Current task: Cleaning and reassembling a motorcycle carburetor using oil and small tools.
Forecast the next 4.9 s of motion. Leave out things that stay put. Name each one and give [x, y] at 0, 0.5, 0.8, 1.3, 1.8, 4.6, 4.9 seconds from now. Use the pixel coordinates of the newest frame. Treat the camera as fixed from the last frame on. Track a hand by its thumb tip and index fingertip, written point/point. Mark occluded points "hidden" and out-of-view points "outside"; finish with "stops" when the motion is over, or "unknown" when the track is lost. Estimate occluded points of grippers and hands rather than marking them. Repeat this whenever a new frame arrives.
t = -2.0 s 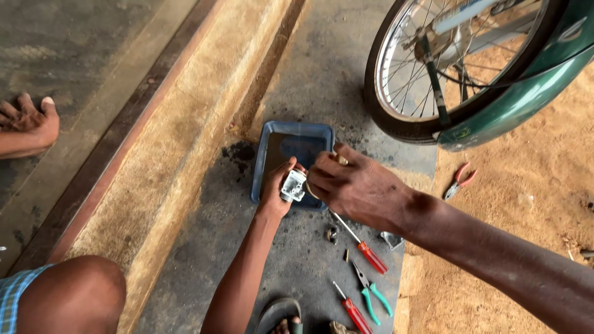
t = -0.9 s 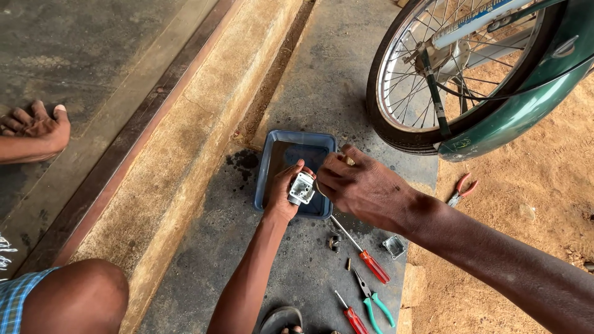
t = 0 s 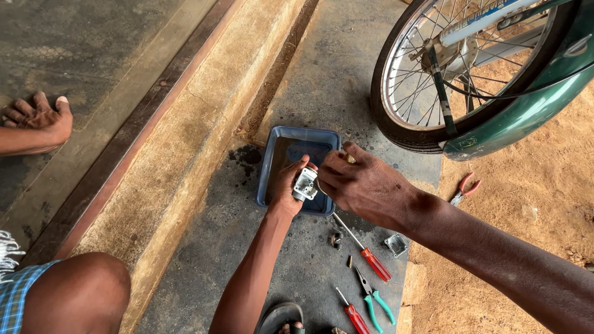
silver metal carburetor body: [305, 184] [304, 184] [305, 183] [305, 179] [309, 176] [344, 193] [348, 202]
yellow oil squeeze bottle with blue nozzle: [333, 175] [330, 175] [330, 173] [332, 167] [334, 160] hidden [469, 203]
left hand: [304, 158]/[310, 164] [303, 159]/[309, 163] [303, 157]/[310, 163] [301, 155]/[310, 163] [308, 163]/[310, 165] [341, 203]/[351, 165] [347, 200]/[337, 164]

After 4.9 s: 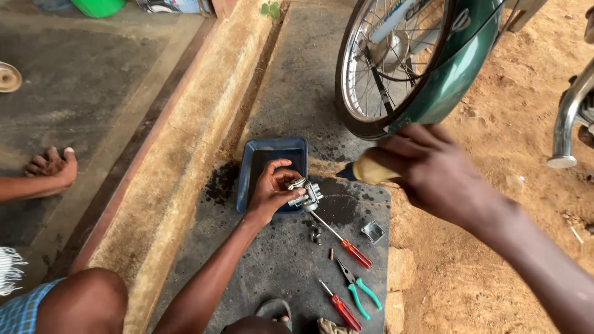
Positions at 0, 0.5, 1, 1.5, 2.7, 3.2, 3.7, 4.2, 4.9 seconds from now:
silver metal carburetor body: [305, 195] [311, 199] [305, 204] [296, 223] [300, 225] [300, 226] [301, 225] [295, 208] [274, 148]
yellow oil squeeze bottle with blue nozzle: [373, 169] [338, 174] [332, 186] [322, 204] [317, 205] [313, 205] [312, 205] [306, 174] [373, 127]
left hand: [302, 192]/[292, 163] [305, 196]/[310, 189] [301, 199]/[309, 198] [293, 208]/[296, 216] [297, 208]/[305, 215] [297, 208]/[308, 213] [297, 206]/[307, 211] [295, 194]/[301, 197] [271, 144]/[271, 136]
right hand: [396, 174]/[369, 160] [346, 180]/[335, 174] [345, 199]/[333, 187] [329, 220]/[318, 210] [324, 218]/[320, 211] [321, 220]/[313, 210] [321, 219]/[311, 209] [310, 195]/[308, 188] [368, 148]/[374, 113]

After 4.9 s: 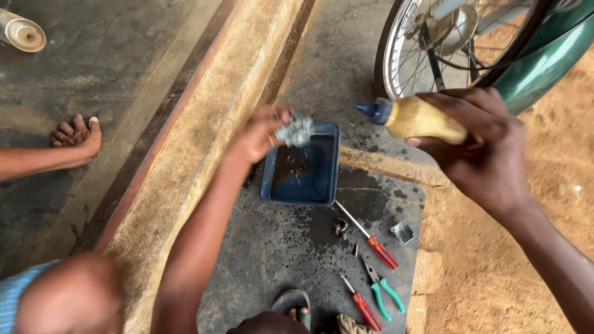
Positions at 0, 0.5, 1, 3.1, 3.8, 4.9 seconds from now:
silver metal carburetor body: [296, 132] [285, 128] [293, 147] [217, 260] [217, 275] [217, 275]
yellow oil squeeze bottle with blue nozzle: [420, 121] [459, 114] [449, 117] hidden [544, 265] [461, 234]
small square metal carburetor float bowl: [402, 232] [402, 232] [402, 232] [402, 232] [402, 232] [381, 202]
left hand: [293, 127]/[293, 118] [277, 120]/[277, 115] [291, 127]/[285, 123] [221, 268]/[213, 247] [325, 276]/[316, 281] [374, 217]/[384, 192]
right hand: [411, 144]/[424, 104] [441, 142]/[466, 89] [435, 143]/[459, 86] unknown

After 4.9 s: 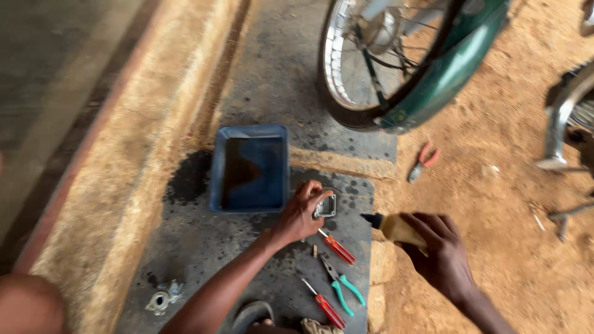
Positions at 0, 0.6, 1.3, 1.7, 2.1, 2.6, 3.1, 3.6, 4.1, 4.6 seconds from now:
yellow oil squeeze bottle with blue nozzle: [399, 229] [257, 145] [232, 141] [222, 138] [212, 135] [213, 132] [214, 130] [227, 135] [239, 146] [330, 191]
small square metal carburetor float bowl: [325, 205] [262, 152] [246, 148] [243, 153] [227, 145] [234, 151] [232, 153] [245, 166] [243, 166] [238, 172]
left hand: [322, 218]/[330, 193] [268, 166]/[274, 140] [250, 138]/[261, 152] [254, 147]/[253, 147] [231, 129]/[243, 142] [238, 140]/[245, 144] [231, 139]/[248, 144] [251, 158]/[256, 162] [247, 161]/[248, 159] [246, 172]/[249, 165]
right hand: [402, 243]/[408, 212] [299, 151]/[285, 137] [277, 144]/[263, 133] [267, 140]/[256, 132] [259, 142]/[249, 132] [261, 143]/[254, 132] [253, 150]/[250, 139] [257, 157]/[259, 148] [272, 154]/[262, 146] [336, 199]/[339, 182]

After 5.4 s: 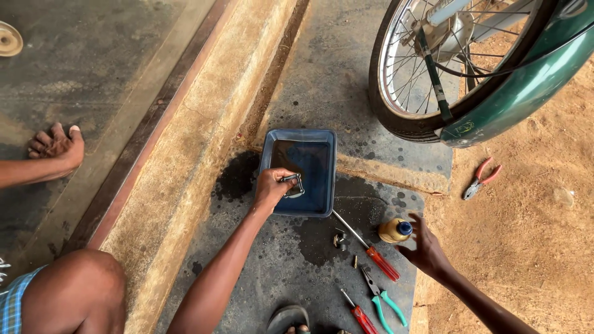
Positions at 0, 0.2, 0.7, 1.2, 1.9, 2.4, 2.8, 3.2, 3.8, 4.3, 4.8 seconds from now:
small square metal carburetor float bowl: [292, 186] [287, 180] [300, 194] [304, 198] [306, 193] [313, 189] [322, 191] [307, 170] [320, 171] [315, 174] [322, 170]
left hand: [297, 181]/[298, 175] [289, 180]/[291, 173] [294, 182]/[297, 183] [292, 189]/[287, 171] [294, 189]/[296, 186] [296, 195]/[293, 191] [292, 186]/[289, 184] [294, 165]/[314, 169] [297, 163]/[298, 163] [310, 179]/[309, 167] [312, 183]/[306, 180]
right hand: [396, 245]/[406, 213] [414, 246]/[425, 216] [299, 205]/[308, 172] [297, 213]/[302, 184] [302, 207]/[312, 181] [309, 204]/[313, 177] [328, 207]/[312, 175] [332, 179]/[309, 160] [327, 185]/[323, 161] [316, 184]/[314, 176] [321, 189]/[320, 163]

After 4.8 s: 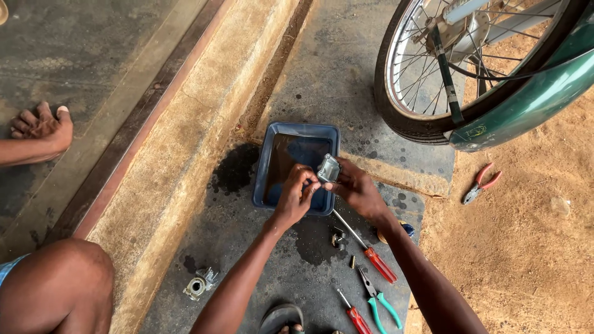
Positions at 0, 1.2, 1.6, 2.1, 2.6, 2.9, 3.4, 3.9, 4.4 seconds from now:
small square metal carburetor float bowl: [329, 169] [336, 176] [336, 180] [330, 181] [330, 189] [330, 192] [333, 193] [332, 197] [330, 197]
left hand: [317, 182]/[312, 178] [336, 193]/[335, 180] [331, 189]/[330, 185] [310, 179]/[313, 176] [325, 184]/[323, 179] [322, 183]/[321, 181] [320, 189]/[324, 182] [320, 189]/[318, 193] [309, 190]/[306, 196]
right hand: [327, 189]/[327, 162] [342, 195]/[329, 166] [341, 197]/[330, 168] [335, 199]/[326, 169] [335, 208]/[327, 173] [337, 211]/[328, 176] [340, 212]/[328, 179] [340, 217]/[332, 185] [339, 217]/[329, 184]

